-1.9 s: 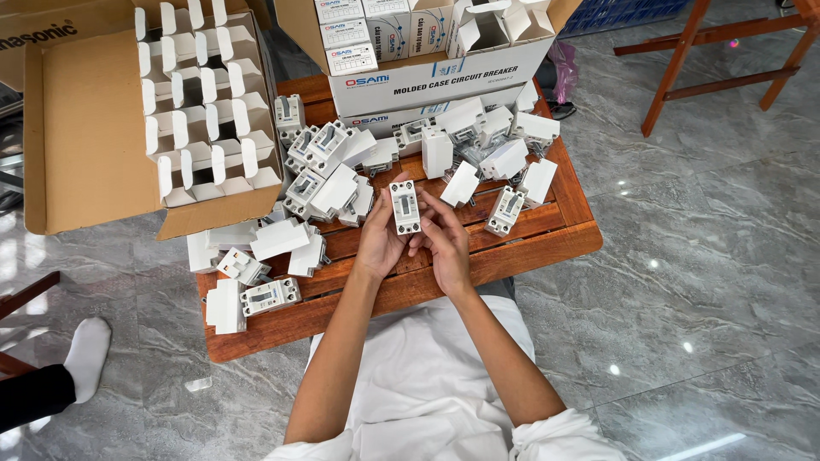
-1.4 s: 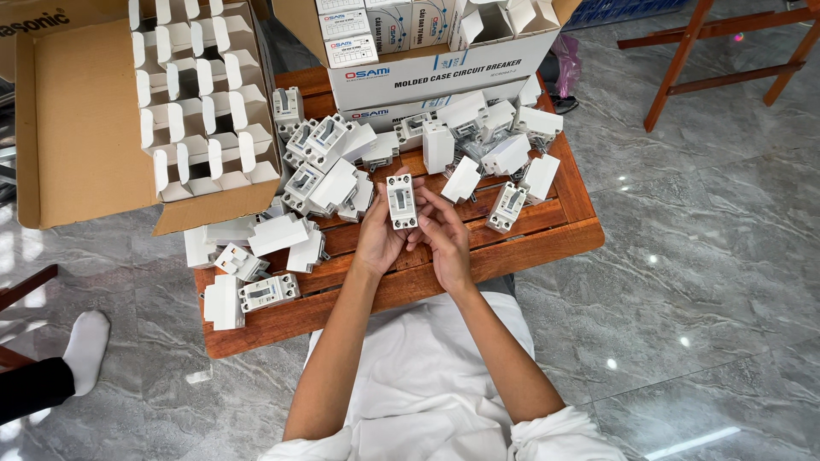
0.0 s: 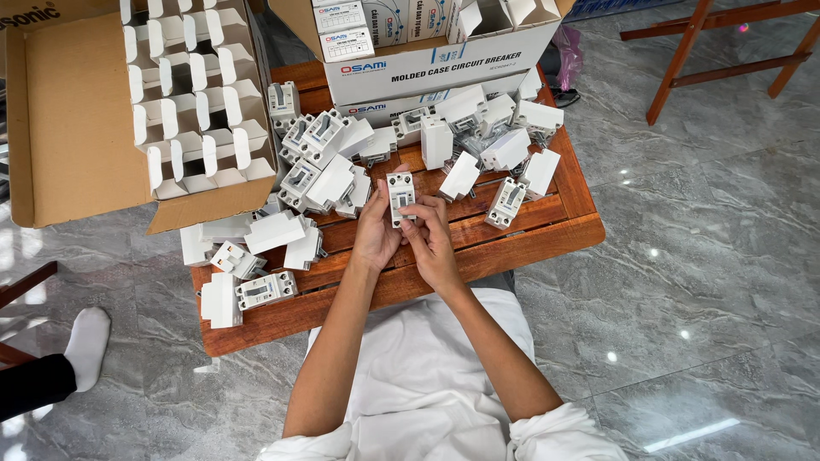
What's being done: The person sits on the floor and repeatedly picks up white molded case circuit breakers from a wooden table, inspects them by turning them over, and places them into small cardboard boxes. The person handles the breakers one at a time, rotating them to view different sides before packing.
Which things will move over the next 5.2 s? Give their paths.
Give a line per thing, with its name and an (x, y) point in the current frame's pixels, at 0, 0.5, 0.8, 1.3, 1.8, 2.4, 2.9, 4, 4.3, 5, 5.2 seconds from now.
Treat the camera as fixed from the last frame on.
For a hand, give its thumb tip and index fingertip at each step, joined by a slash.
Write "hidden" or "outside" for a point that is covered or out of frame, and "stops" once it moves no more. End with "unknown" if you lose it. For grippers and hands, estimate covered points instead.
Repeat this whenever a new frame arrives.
white circuit breaker: (401, 199) (407, 195) (414, 194) (413, 196) (415, 197) (410, 195) (410, 200) (416, 206) (415, 206) (410, 201) (406, 198)
left hand: (382, 176)/(403, 168) (388, 178)/(404, 161) (393, 184)/(399, 163) (398, 190)/(403, 166) (400, 191)/(402, 168) (396, 187)/(403, 165) (393, 186)/(400, 171) (395, 187)/(412, 178) (396, 189)/(409, 182) (393, 184)/(407, 167) (390, 184)/(403, 164)
right hand: (405, 218)/(400, 203) (414, 211)/(424, 184) (437, 204)/(435, 179) (434, 204)/(433, 191) (439, 203)/(431, 191) (433, 205)/(427, 201) (435, 204)/(426, 200) (439, 205)/(429, 193) (435, 205)/(426, 189) (430, 205)/(424, 186) (427, 208)/(423, 191)

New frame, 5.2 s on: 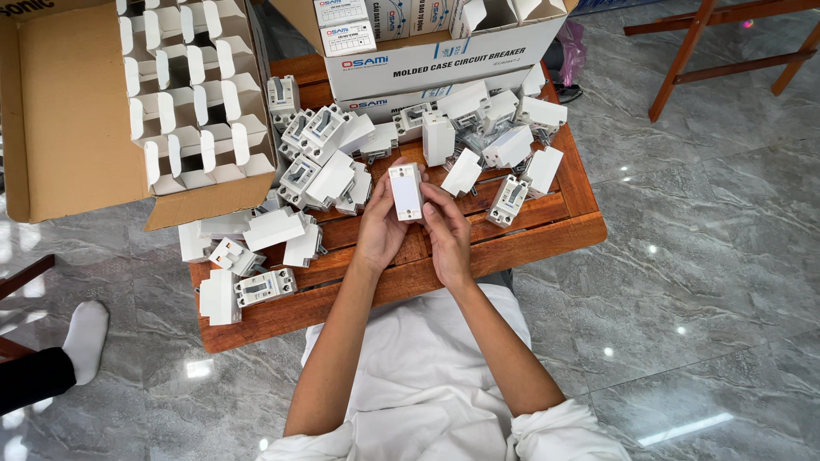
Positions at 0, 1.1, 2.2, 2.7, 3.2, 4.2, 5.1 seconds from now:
right hand: (428, 203)/(423, 185) (417, 210)/(419, 183) (427, 202)/(431, 173) (431, 201)/(434, 178) (429, 203)/(435, 174) (429, 197)/(426, 170) (429, 199)/(425, 173)

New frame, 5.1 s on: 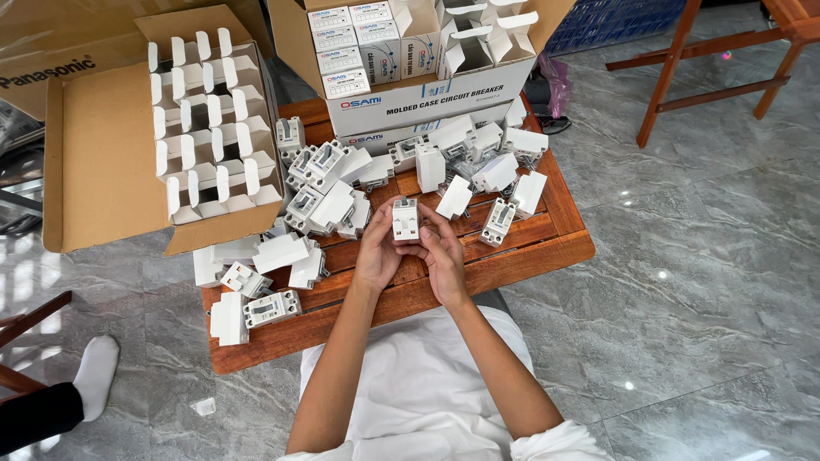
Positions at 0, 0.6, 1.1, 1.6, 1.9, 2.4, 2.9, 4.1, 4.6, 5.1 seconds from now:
white circuit breaker: (405, 220) (410, 217) (411, 213) (409, 222) (407, 224) (409, 225) (414, 221) (429, 228) (434, 233) (430, 237)
small white cardboard box: (418, 44) (418, 44) (418, 44) (418, 44) (418, 44) (418, 44) (418, 44) (450, 26) (466, 18) (405, 264)
left hand: (390, 208)/(401, 196) (391, 212)/(399, 196) (411, 225)/(400, 194) (415, 240)/(405, 205) (411, 244)/(404, 209) (403, 246)/(400, 195) (403, 238)/(397, 193) (472, 37)/(425, 34) (451, 39)/(431, 2) (417, 271)/(377, 246)
right hand: (425, 229)/(421, 205) (423, 229)/(421, 205) (416, 235)/(425, 207) (414, 238)/(417, 210) (414, 239)/(417, 210) (412, 240)/(418, 211) (410, 241)/(421, 210) (423, 239)/(430, 218) (429, 245)/(432, 226) (430, 245)/(440, 221)

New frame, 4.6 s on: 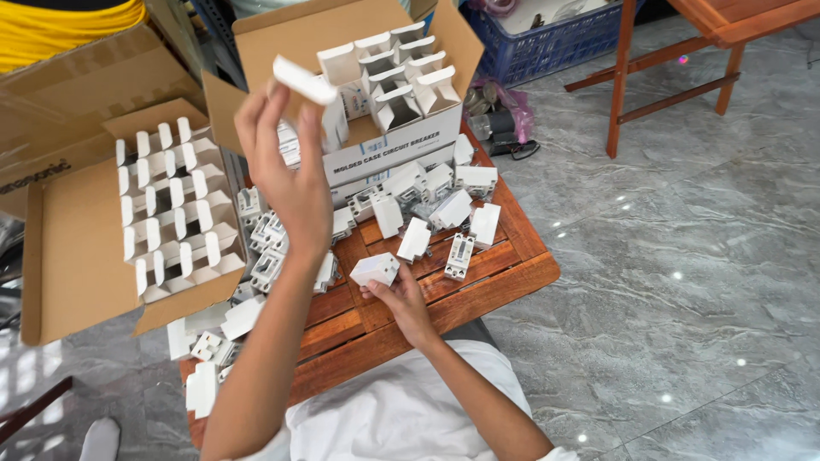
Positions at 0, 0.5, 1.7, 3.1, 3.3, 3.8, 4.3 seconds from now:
white circuit breaker: (375, 270) (373, 275) (352, 282) (358, 297) stops
small white cardboard box: (305, 92) (333, 304) (357, 296) (365, 300) stops
small clear bag of screws: hidden hidden hidden hidden hidden (425, 191) (378, 263)
left hand: (305, 108)/(285, 81) (351, 310)/(310, 291) (384, 304)/(336, 278) (398, 306)/(342, 282) stops
right hand: (370, 283)/(375, 264) (372, 283)/(382, 258) (349, 305)/(352, 266) (434, 224)/(430, 216) (446, 202)/(443, 185) (437, 185)/(445, 180) (397, 260)/(392, 244)

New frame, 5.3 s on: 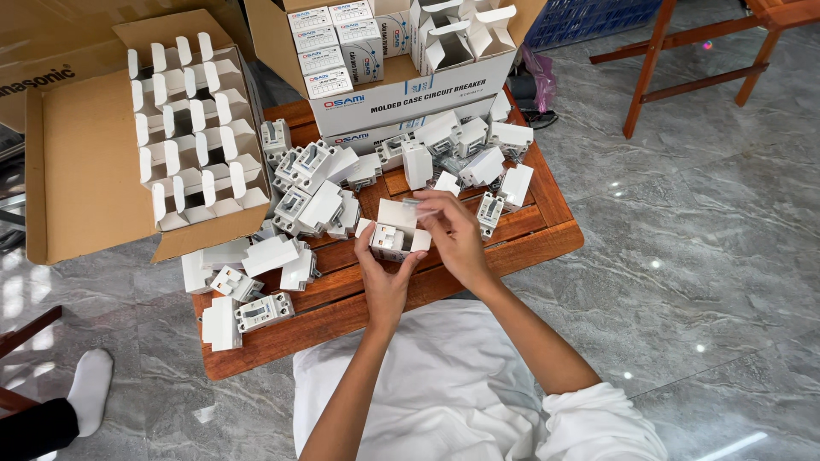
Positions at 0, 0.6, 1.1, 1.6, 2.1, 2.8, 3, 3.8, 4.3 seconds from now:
small clear bag of screws: (420, 209) (406, 237) (403, 241) hidden hidden hidden hidden hidden hidden
left hand: (423, 251)/(370, 223) (421, 249)/(370, 221) (417, 250)/(370, 221) (413, 249)/(371, 222) (416, 250)/(346, 225) (415, 253)/(386, 237) (412, 252)/(383, 233) (413, 258)/(372, 222) (411, 256)/(371, 217)
right hand: (420, 214)/(416, 209) (417, 238)/(422, 220) (413, 238)/(396, 243) (413, 243)/(404, 235) (411, 248)/(417, 224) (405, 255)/(403, 237) (403, 251)/(403, 235) (389, 252)/(384, 237) (398, 251)/(386, 241)

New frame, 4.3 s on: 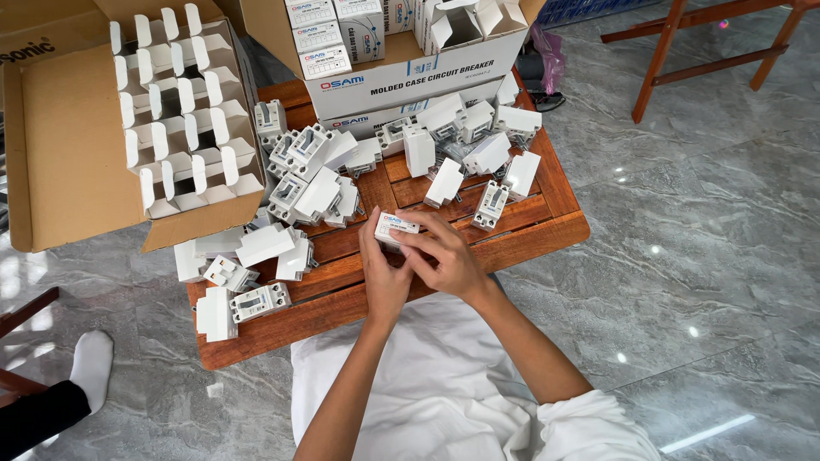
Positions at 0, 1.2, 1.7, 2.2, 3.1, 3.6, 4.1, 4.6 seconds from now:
small white cardboard box: (396, 232) (374, 60) (368, 26) (370, 18) (357, 37) stops
white circuit breaker: (260, 302) (260, 302) (260, 302) (260, 302) (256, 305) (294, 317) (358, 202) (364, 214)
left hand: (415, 249)/(374, 208) (386, 83)/(347, 34) (362, 49)/outside (388, 37)/outside (269, 323)/(233, 300) (314, 325)/(281, 311) (346, 199)/(343, 180) (353, 216)/(350, 188)
right hand: (402, 245)/(390, 235) (404, 240)/(415, 200) (413, 225)/(416, 196) (412, 227)/(410, 210) (408, 232)/(400, 228) (407, 233)/(399, 230) (372, 203)/(367, 179) (375, 204)/(366, 185)

